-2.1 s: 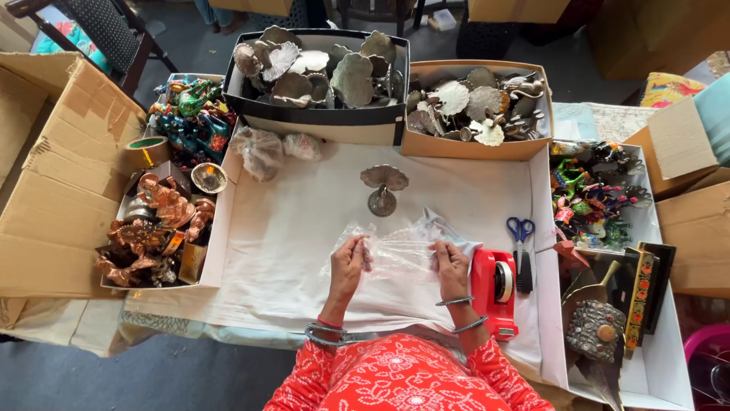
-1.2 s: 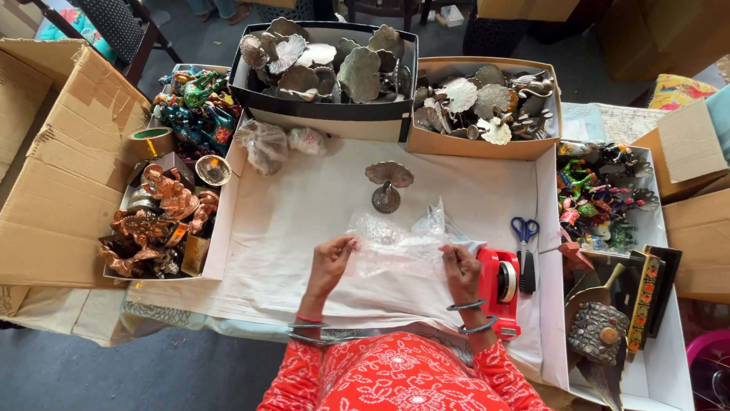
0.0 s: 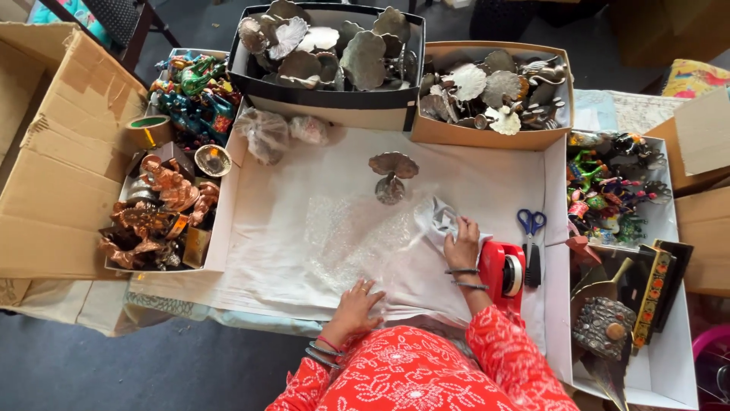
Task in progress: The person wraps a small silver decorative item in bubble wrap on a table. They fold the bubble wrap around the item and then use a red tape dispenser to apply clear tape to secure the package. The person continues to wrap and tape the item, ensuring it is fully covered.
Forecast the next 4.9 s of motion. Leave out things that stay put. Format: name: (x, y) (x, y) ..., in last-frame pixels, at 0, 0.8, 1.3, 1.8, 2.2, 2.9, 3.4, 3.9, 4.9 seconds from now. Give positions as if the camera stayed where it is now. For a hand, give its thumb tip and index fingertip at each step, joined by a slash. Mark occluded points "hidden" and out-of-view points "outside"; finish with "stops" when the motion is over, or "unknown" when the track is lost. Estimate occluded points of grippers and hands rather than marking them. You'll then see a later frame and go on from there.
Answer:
silver tree-shaped ornament: (392, 175) (392, 175) (392, 175) (392, 175) (392, 175) (392, 175) (392, 175) (397, 164) (375, 227)
left hand: (382, 321)/(383, 293) (384, 311)/(380, 299) (411, 278)/(405, 240) (415, 280)/(402, 235) (414, 277)/(395, 236) (393, 273)/(374, 248) (378, 270)/(376, 248) (376, 266)/(377, 248) (400, 271)/(397, 255)
right hand: (449, 234)/(458, 216) (409, 263)/(412, 233) (421, 257)/(419, 235) (397, 197)/(403, 182) (403, 241)/(397, 234) (415, 237)/(413, 228) (395, 202)/(402, 189) (399, 178)/(401, 171) (389, 237)/(388, 230)

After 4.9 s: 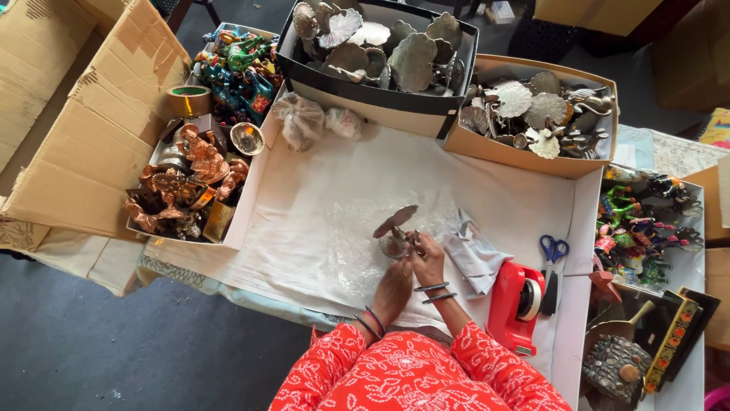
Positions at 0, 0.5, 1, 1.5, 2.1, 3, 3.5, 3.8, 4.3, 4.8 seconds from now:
silver tree-shaped ornament: (396, 229) (399, 236) (400, 233) (405, 227) (415, 250) (411, 247) (421, 250) stops
clear bubble wrap sheet: (386, 245) (388, 250) (392, 252) (393, 255) (400, 255) (389, 248) (395, 252) (398, 251) (397, 246) (391, 250)
left hand: (410, 277)/(409, 260) (413, 303)/(421, 293) (411, 269)/(399, 252) (411, 243)/(409, 241) (411, 268)/(411, 265) (406, 267)/(410, 261) (417, 239)/(418, 237) stops
right hand: (408, 242)/(407, 234) (408, 253)/(410, 244) (419, 283)/(423, 257) (418, 274)/(420, 256) (445, 255)/(452, 249) (427, 256)/(424, 244) (462, 251)/(469, 236) (452, 246)/(458, 221) (432, 259)/(431, 251) (433, 238)/(446, 223)

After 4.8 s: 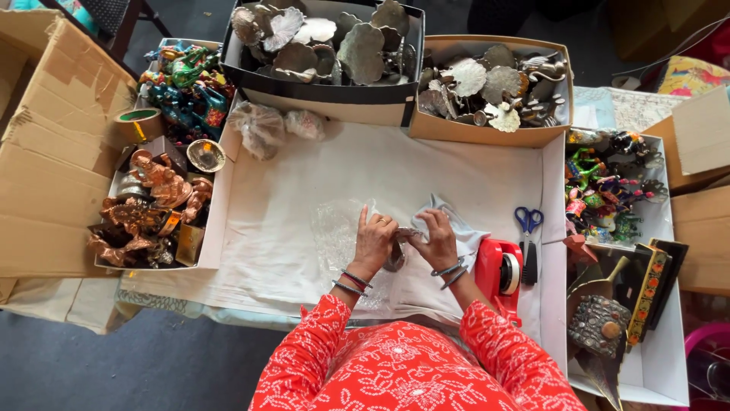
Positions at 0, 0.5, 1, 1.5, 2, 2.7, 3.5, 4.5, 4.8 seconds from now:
clear bubble wrap sheet: (367, 251) (362, 257) (370, 256) (375, 260) (377, 260) (364, 263) (389, 251) (394, 253) (397, 255)
left hand: (395, 232)/(395, 231) (347, 220)/(347, 200) (381, 205)/(394, 197) (381, 234)/(383, 231) (382, 237)/(385, 226) (346, 230)/(347, 225) (386, 239)/(397, 237) (402, 242)/(403, 226) (405, 239)/(403, 204)
right hand: (409, 231)/(419, 214) (397, 237)/(393, 227) (402, 236)/(397, 229) (399, 239)/(397, 232) (396, 238)/(388, 223) (397, 238)/(393, 229) (404, 239)/(398, 227) (408, 236)/(405, 220) (406, 234)/(412, 224)

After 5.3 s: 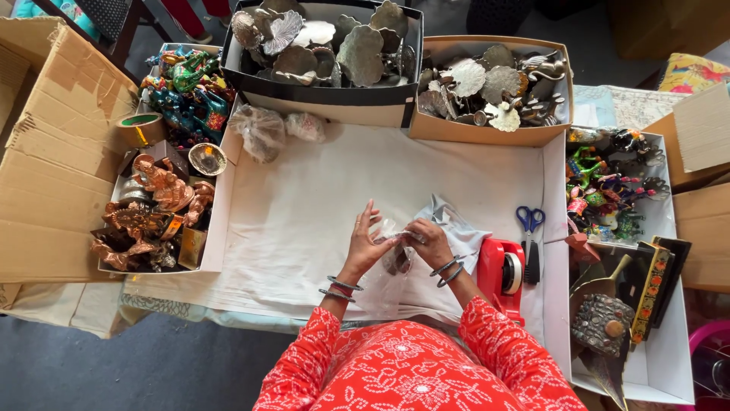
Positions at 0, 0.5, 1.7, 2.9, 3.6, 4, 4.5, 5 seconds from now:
silver tree-shaped ornament: (398, 249) (398, 249) (404, 245) (426, 217) (436, 233) (433, 242) (435, 251) (428, 247)
clear bubble wrap sheet: (394, 256) (396, 251) (403, 250) (423, 231) (428, 236) (420, 243) (424, 248) (414, 246)
piece of clear tape: hidden hidden hidden (516, 318) (521, 338) (524, 338) (463, 257) (432, 242)
left hand: (398, 241)/(372, 200) (402, 248)/(397, 233) (398, 239)/(402, 228) (424, 210)/(426, 202) (428, 235)/(437, 225) (425, 246)/(435, 236) (425, 257)/(435, 253) (422, 256)/(429, 251)
right hand: (403, 240)/(406, 231) (403, 241)/(405, 232) (481, 259)/(486, 251) (519, 321)/(519, 319) (522, 339)/(528, 341) (522, 338)/(534, 345) (469, 251)/(475, 251) (431, 244)/(441, 240)

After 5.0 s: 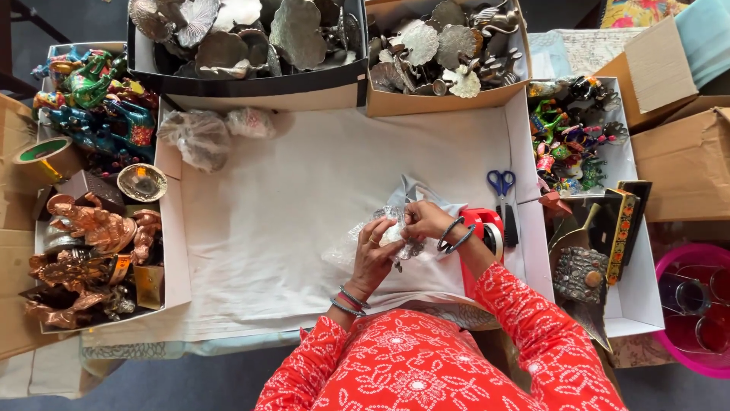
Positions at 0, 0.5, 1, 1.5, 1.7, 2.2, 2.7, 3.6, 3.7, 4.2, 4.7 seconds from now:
silver tree-shaped ornament: (400, 240) (397, 239) (400, 239) (392, 216) (391, 207) (386, 197) (386, 197) (398, 198) (399, 199) (380, 206) (379, 199)
clear bubble wrap sheet: (386, 239) (384, 238) (390, 235) (394, 222) (394, 214) (390, 211) (389, 208) (381, 211) (381, 212) (371, 220) (374, 214)
left hand: (396, 249)/(402, 243) (398, 251)/(400, 243) (396, 249)/(397, 244) (383, 214)/(386, 200) (385, 208)/(384, 187) (360, 205)/(349, 184) (351, 210)/(339, 193) (391, 198)/(402, 167) (391, 193)/(402, 168) (401, 179)/(387, 179) (381, 179)/(385, 173)
right hand: (403, 231)/(411, 225) (402, 240)/(414, 223) (429, 225)/(436, 216) (403, 224)/(405, 200) (405, 221)/(409, 193) (418, 213)/(431, 188) (422, 213)/(432, 196) (407, 211)/(411, 201) (403, 212)/(405, 199) (396, 204)/(394, 187) (392, 202)/(389, 187)

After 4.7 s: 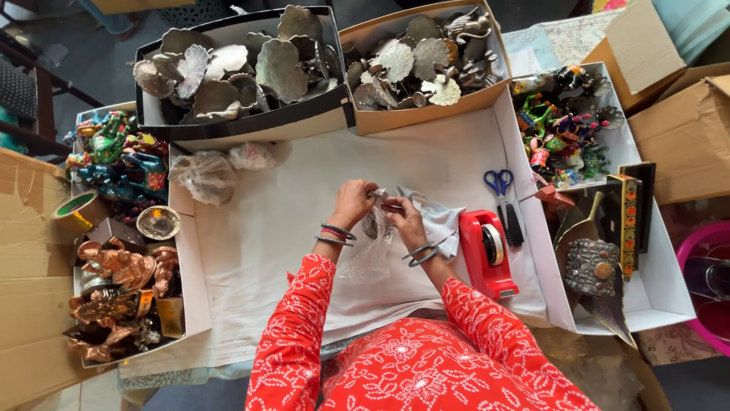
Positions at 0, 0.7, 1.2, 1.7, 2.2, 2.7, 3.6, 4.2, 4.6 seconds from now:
clear bubble wrap sheet: (373, 229) (366, 225) (374, 213) (370, 210) (371, 214) (366, 216) (367, 229) (369, 222) (368, 221)
left hand: (376, 195)/(379, 189) (374, 194)/(375, 187) (370, 194)/(363, 179) (371, 218)/(365, 222) (369, 219)/(367, 216) (363, 222)/(362, 217) (362, 211)/(359, 191) (360, 208)/(350, 181) (357, 208)/(339, 190)
right hand: (390, 216)/(385, 202) (375, 216)/(377, 211) (370, 232)/(365, 222) (372, 239)/(367, 225) (399, 218)/(396, 212) (381, 213)/(378, 208) (373, 207)/(374, 200) (374, 203)/(369, 201) (369, 204)/(366, 200)

